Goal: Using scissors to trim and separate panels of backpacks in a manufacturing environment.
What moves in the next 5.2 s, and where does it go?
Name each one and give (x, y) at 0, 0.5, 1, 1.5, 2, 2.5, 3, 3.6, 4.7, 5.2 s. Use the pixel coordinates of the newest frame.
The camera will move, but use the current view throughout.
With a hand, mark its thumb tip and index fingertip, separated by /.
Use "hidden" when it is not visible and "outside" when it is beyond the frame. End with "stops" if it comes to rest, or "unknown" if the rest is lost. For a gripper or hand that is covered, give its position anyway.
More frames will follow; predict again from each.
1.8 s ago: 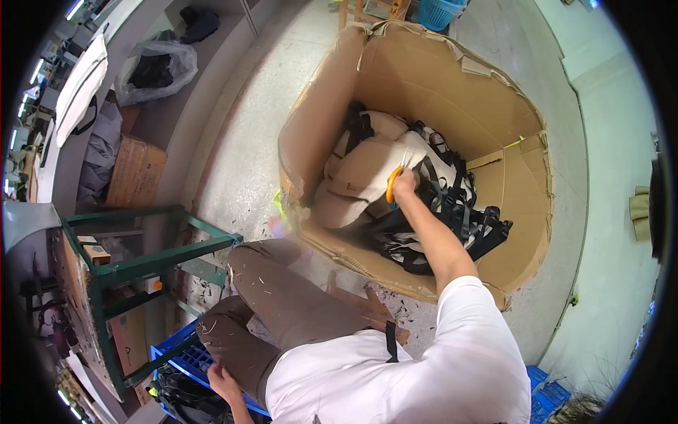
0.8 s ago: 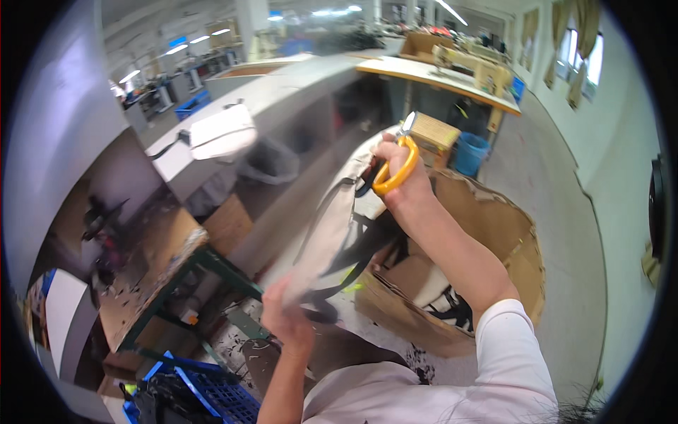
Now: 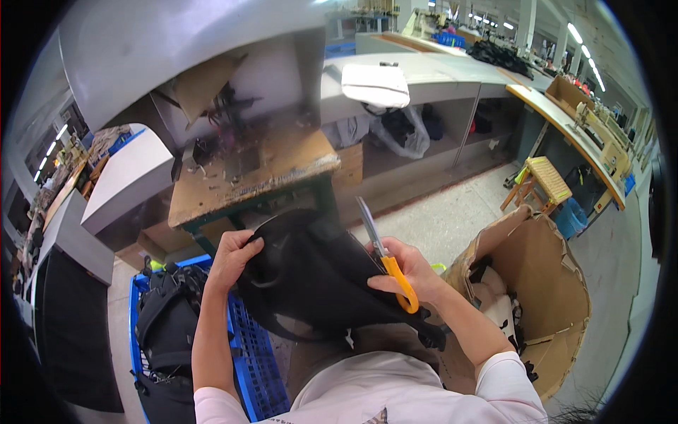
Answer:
yellow and blue handled scissors: (389, 261) (414, 271) (428, 294) (421, 310) (413, 270) (378, 248) (371, 252) (360, 235) (322, 217) (277, 212)
beige and black backpack panel: (323, 278) (327, 265) (341, 287) (333, 289) (335, 264) (329, 261) (321, 265) (310, 260) (265, 256) (221, 235)
left hand: (263, 242)/(267, 247) (269, 233)/(265, 230) (248, 234)/(251, 222) (245, 235)/(248, 223) (272, 232)/(272, 227) (284, 239)/(282, 234) (276, 246)/(277, 240) (271, 253)/(274, 241) (228, 252)/(227, 247) (185, 190)/(184, 190)
right hand: (372, 282)/(366, 248) (402, 289)/(394, 267) (415, 311)/(412, 289) (410, 322)/(409, 298) (400, 291)/(404, 252) (368, 270)/(376, 230) (362, 266)/(370, 241) (351, 248)/(357, 222) (311, 247)/(310, 216) (259, 230)/(265, 211)

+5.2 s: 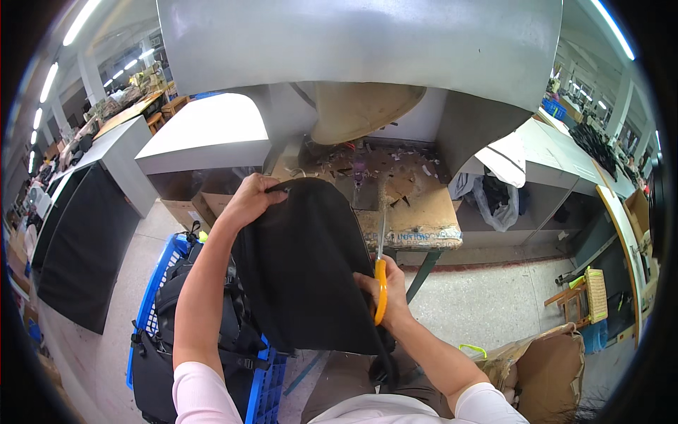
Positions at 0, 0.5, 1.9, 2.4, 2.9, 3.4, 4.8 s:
yellow and blue handled scissors: (380, 265) (374, 254) (455, 300) (453, 301) (455, 303) (451, 310) (428, 297)
beige and black backpack panel: (310, 267) (309, 253) (353, 337) (359, 342) (359, 344) (355, 348) (330, 335)
left hand: (282, 198)/(279, 197) (295, 176)/(293, 173) (312, 308)/(320, 290) (319, 316)/(328, 297) (325, 320)/(332, 299) (326, 327)/(340, 305) (305, 313)/(319, 294)
right hand: (355, 277)/(366, 258) (351, 261)/(360, 248) (440, 332)/(444, 281) (444, 333)/(442, 285) (445, 327)/(445, 289) (442, 332)/(445, 297) (410, 312)/(413, 285)

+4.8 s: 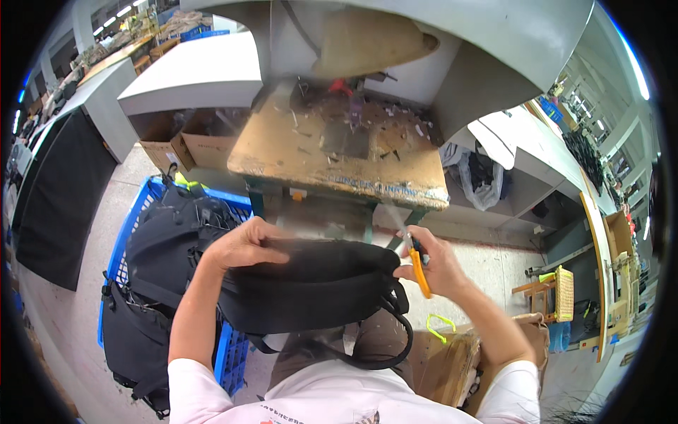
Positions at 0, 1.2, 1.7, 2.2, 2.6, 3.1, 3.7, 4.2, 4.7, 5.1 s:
yellow and blue handled scissors: (414, 255) (363, 184) (412, 280) (417, 308) (435, 294) (411, 291) (400, 289) (391, 287) (380, 287) (368, 284)
beige and black backpack panel: (309, 286) (261, 161) (312, 291) (325, 316) (330, 316) (334, 313) (335, 312) (334, 313) stops
left hand: (285, 260)/(301, 240) (289, 109)/(292, 94) (313, 250)/(319, 234) (254, 275)/(255, 262) (254, 262)/(254, 251) (258, 262)/(259, 250) (260, 265)/(261, 254) (258, 269)/(259, 257) (259, 272)/(261, 261) (257, 275)/(260, 263)
right hand: (395, 270)/(401, 241) (343, 179)/(354, 173) (391, 291)/(401, 270) (397, 323)/(403, 298) (418, 320)/(424, 279) (409, 325)/(407, 277) (396, 318)/(397, 274) (386, 315)/(391, 277) (373, 313)/(375, 276) (361, 310)/(362, 276)

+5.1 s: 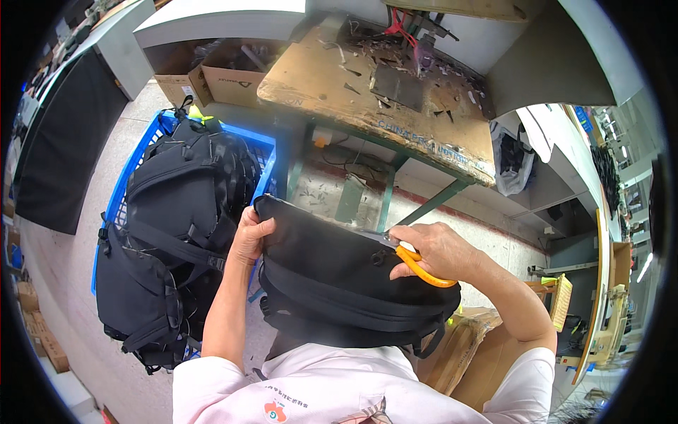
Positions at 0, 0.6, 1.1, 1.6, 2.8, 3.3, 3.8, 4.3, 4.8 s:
yellow and blue handled scissors: (404, 251) (390, 248) (379, 249) (376, 252) (460, 230) (426, 131) (426, 113) (432, 140) (470, 186)
beige and black backpack panel: (352, 280) (348, 279) (346, 283) (345, 286) (326, 225) (285, 103) (293, 85) (305, 94) (256, 193)
left hand: (276, 223)/(280, 209) (276, 227)/(278, 212) (281, 226)/(279, 220) (282, 234)/(286, 216) (233, 156)/(237, 146) outside outside outside (122, 218)/(122, 208)
right hand: (392, 281)/(397, 240) (379, 275)/(382, 237) (368, 275)/(368, 238) (363, 279)/(367, 242) (433, 249)/(440, 213) (399, 127)/(411, 113) (399, 100)/(413, 97) (410, 129)/(418, 122) (440, 178)/(462, 157)

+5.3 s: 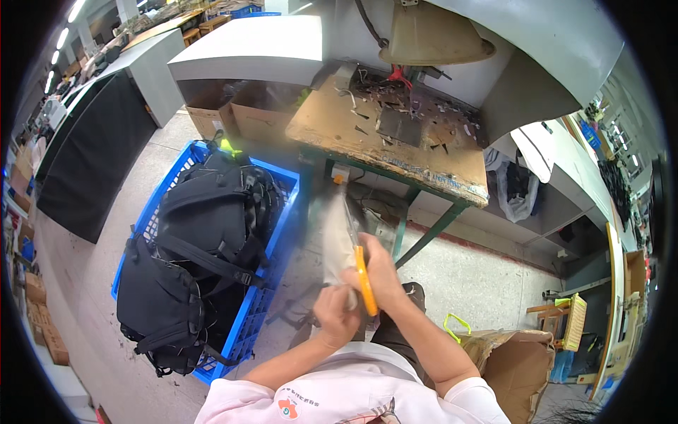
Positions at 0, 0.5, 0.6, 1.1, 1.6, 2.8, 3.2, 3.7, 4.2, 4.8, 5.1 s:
yellow and blue handled scissors: (360, 258) (424, 286) (439, 276) (450, 211) (453, 198) (439, 239) (429, 304) (429, 304) (405, 261) (347, 300) (382, 241)
beige and black backpack panel: (341, 254) (340, 259) (341, 245) (346, 191) (356, 183) (349, 212) (345, 246) (339, 255) (334, 258) (212, 257) (267, 238)
left hand: (355, 302)/(351, 292) (279, 222)/(290, 221) (274, 221)/(285, 216) (260, 165)/(258, 159) (278, 144)/(274, 141) (269, 204)/(269, 195) (310, 182)/(307, 150) (330, 186)/(329, 182) (309, 269)/(319, 246) (131, 303)/(130, 288) (196, 286)/(201, 263)
right hand: (342, 272)/(360, 239) (411, 307)/(399, 272) (418, 299)/(409, 262) (430, 231)/(435, 198) (437, 216)/(439, 189) (427, 256)/(423, 223) (417, 316)/(409, 287) (418, 314)/(410, 285) (398, 260)/(379, 238) (330, 321)/(325, 279) (355, 251)/(366, 233)

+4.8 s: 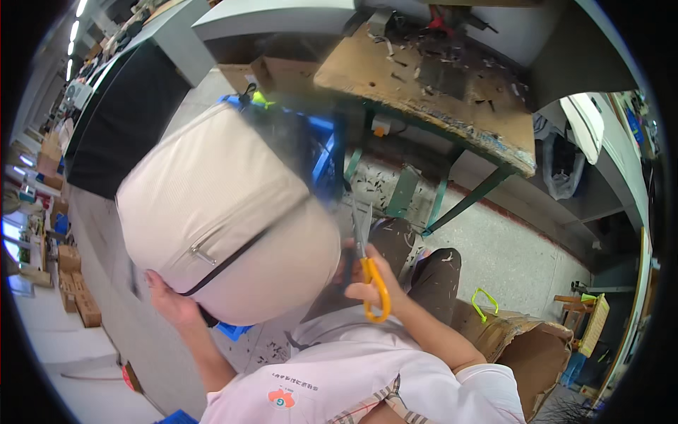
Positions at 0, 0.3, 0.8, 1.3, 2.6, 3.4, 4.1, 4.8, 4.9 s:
yellow and blue handled scissors: (368, 265) (410, 202) (470, 232) (525, 222) (499, 146) (509, 170) (442, 192) (526, 330) (523, 384)
beige and black backpack panel: (228, 217) (286, 196) (372, 230) (410, 236) (376, 110) (384, 119) (154, 164) (187, 136) (234, 141)
left hand: (150, 268)/(150, 253) (214, 247)/(221, 223) (308, 248)/(316, 245) (328, 198)/(334, 189) (297, 47)/(300, 44) (327, 54)/(330, 48) (65, 176)/(65, 172) (221, 141)/(220, 134) (249, 154)/(252, 146)
right hand: (347, 288)/(347, 241) (381, 211)/(393, 192) (441, 246)/(447, 210) (483, 230)/(493, 200) (479, 141)/(482, 134) (492, 165)/(494, 155) (421, 194)/(428, 172) (519, 338)/(532, 330) (517, 380)/(528, 380)

